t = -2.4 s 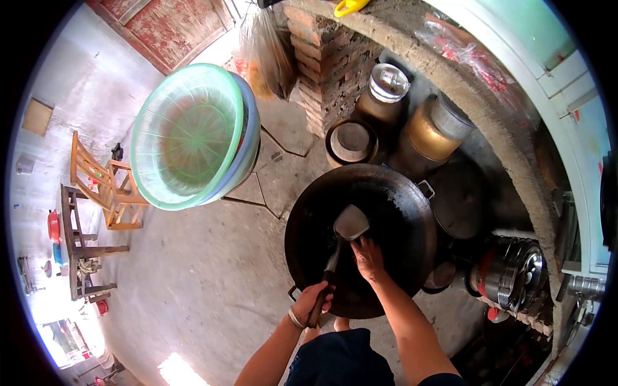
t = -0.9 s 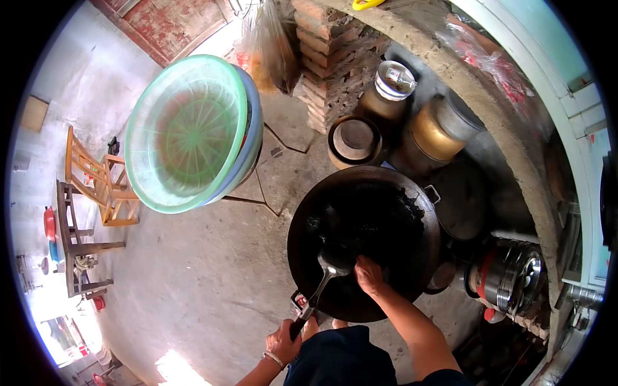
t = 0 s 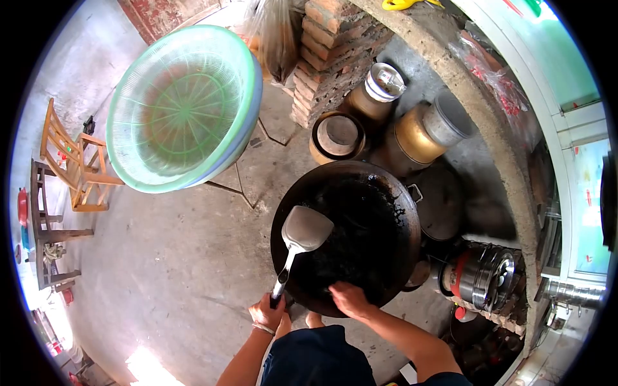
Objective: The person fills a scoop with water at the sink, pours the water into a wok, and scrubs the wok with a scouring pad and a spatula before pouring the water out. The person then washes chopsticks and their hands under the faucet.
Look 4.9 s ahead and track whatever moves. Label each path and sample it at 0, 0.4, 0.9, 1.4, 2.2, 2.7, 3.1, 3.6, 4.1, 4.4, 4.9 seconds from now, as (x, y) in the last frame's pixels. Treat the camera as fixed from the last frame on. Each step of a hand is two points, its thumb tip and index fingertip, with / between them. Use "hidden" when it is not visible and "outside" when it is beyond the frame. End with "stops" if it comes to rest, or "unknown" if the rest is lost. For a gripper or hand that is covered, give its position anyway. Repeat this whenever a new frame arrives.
large black wok: (346, 238) (346, 238) (346, 238) (346, 238) (335, 247) (344, 263) (356, 301) (381, 329) (389, 328) (383, 334) (315, 358)
metal spatula with dark handle: (292, 254) (279, 251) (279, 254) (271, 251) (231, 256) (227, 264) (238, 279) (255, 311) (253, 320) (240, 346) outside
dark scouring pad: (330, 289) (355, 267) (381, 243) (409, 200) (408, 210) (427, 223) (428, 258) (450, 263) (468, 265) (470, 244) (328, 288)
left hand: (283, 297)/(274, 300) (278, 291)/(273, 300) (281, 294)/(275, 300) (281, 293)/(275, 302) (258, 306)/(257, 311) (256, 321)/(255, 325) (262, 337)/(260, 345) (278, 352)/(280, 356) (272, 346)/(270, 347) (263, 368)/(264, 369) outside
right hand: (335, 295)/(332, 289) (313, 213)/(312, 209) (389, 245)/(389, 244) (413, 208)/(414, 203) (410, 215)/(414, 214) (428, 229)/(433, 227) (434, 255)/(437, 250) (455, 266)/(458, 257) (479, 252)/(483, 242) (478, 223)/(484, 209) (306, 283)/(326, 233)

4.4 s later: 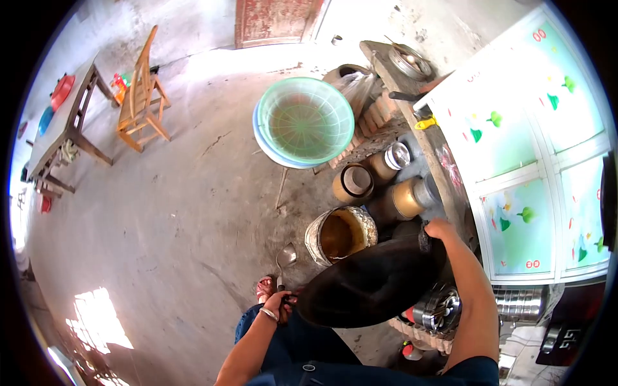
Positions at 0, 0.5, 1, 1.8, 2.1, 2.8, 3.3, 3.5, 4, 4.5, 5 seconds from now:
large black wok: (372, 283) (335, 282) (254, 339) outside outside hidden hidden hidden hidden hidden hidden
metal spatula with dark handle: (281, 271) (245, 315) (225, 381) outside outside hidden hidden hidden hidden hidden hidden
dark scouring pad: (424, 238) (372, 215) (219, 285) (82, 359) hidden hidden hidden hidden hidden hidden hidden
left hand: (291, 291)/(290, 294) (264, 327)/(266, 332) (240, 382)/(244, 385) outside outside unknown
right hand: (428, 226)/(433, 224) (374, 203)/(379, 195) (202, 282)/(205, 259) (75, 360)/(72, 349) unknown

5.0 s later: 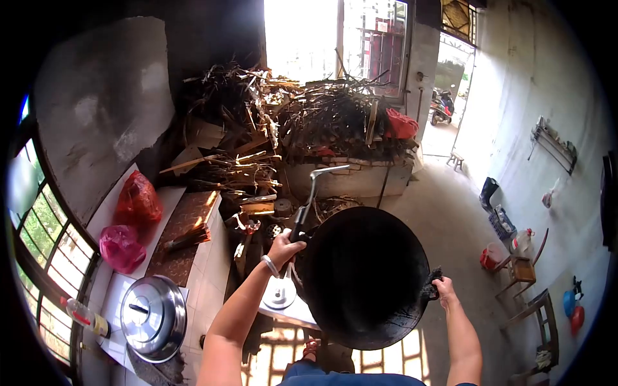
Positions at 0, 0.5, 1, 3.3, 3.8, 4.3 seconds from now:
large black wok: (365, 277) (332, 250) (332, 250) hidden hidden hidden
metal spatula with dark handle: (309, 201) (277, 205) (282, 214) hidden hidden hidden
dark scouring pad: (432, 286) (392, 248) (387, 253) outside outside outside
left hand: (306, 244)/(302, 242) (279, 233)/(277, 233) (282, 237)/(283, 236) (434, 343)/(439, 339) unknown
right hand: (433, 283)/(432, 281) (393, 244)/(393, 246) (387, 249)/(388, 251) outside unknown

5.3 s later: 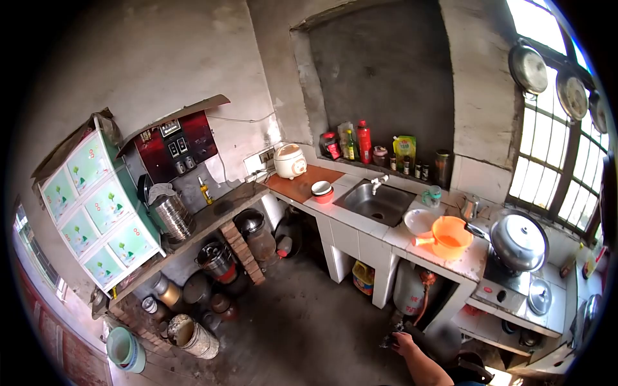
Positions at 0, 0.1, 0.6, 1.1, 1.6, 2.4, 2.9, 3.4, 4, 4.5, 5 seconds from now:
dark scouring pad: (392, 334) (384, 326) (371, 238) (393, 209) (390, 204) stops
bunch of brown chopsticks: hidden hidden hidden (371, 227) (371, 227) (370, 209) (365, 195) (368, 200) (377, 201) (371, 200) (371, 203)

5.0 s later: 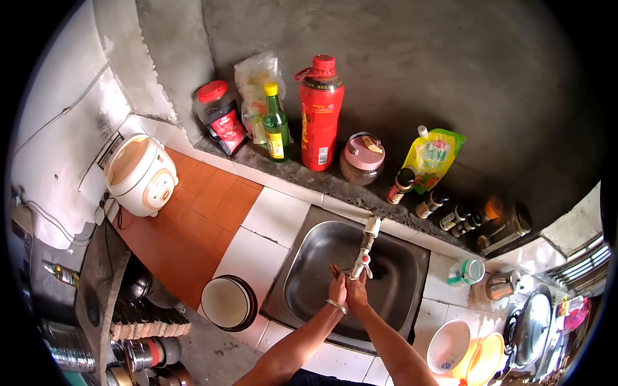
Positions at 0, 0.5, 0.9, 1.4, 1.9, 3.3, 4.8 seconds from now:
bunch of brown chopsticks: (339, 276) (346, 280) (349, 268) (337, 274) (340, 276) (397, 300) (397, 300)
left hand: (341, 271)/(349, 272) (334, 253)/(341, 261) (323, 264)/(339, 262) (329, 269)/(349, 264) (332, 267)/(341, 269) (345, 278)/(360, 283) (342, 277)/(344, 282)
right hand: (345, 277)/(352, 267) (353, 298)/(355, 302) (345, 281)/(346, 273) (339, 275)/(345, 262) (345, 287)/(347, 287) (354, 286)/(351, 275) (349, 280)/(337, 280)

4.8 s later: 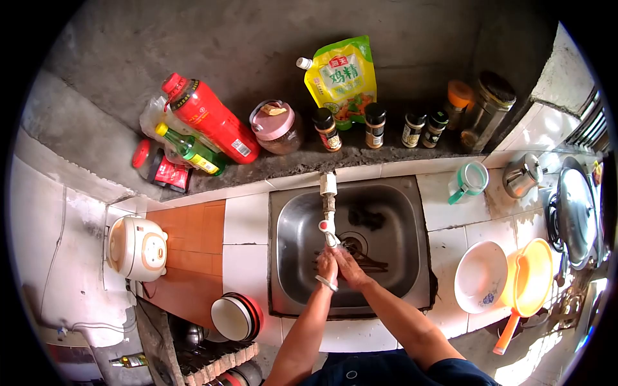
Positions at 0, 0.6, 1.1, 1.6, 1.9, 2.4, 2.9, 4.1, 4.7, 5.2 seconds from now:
left hand: (329, 247)/(337, 251) (316, 247)/(341, 241) (330, 250)/(339, 241) (358, 258)/(347, 242) (305, 240)/(317, 233) (332, 269)/(336, 247) (342, 268)/(339, 244) (348, 271)/(336, 245) (341, 277)/(341, 249) (339, 279)/(344, 253)
right hand: (335, 248)/(326, 252) (361, 242)/(343, 242) (360, 241)/(336, 240) (357, 235)/(328, 242) (344, 239)/(316, 259) (346, 242)/(331, 246) (335, 235)/(327, 241) (328, 245)/(325, 250) (338, 238)/(326, 247) (337, 243)/(331, 248)

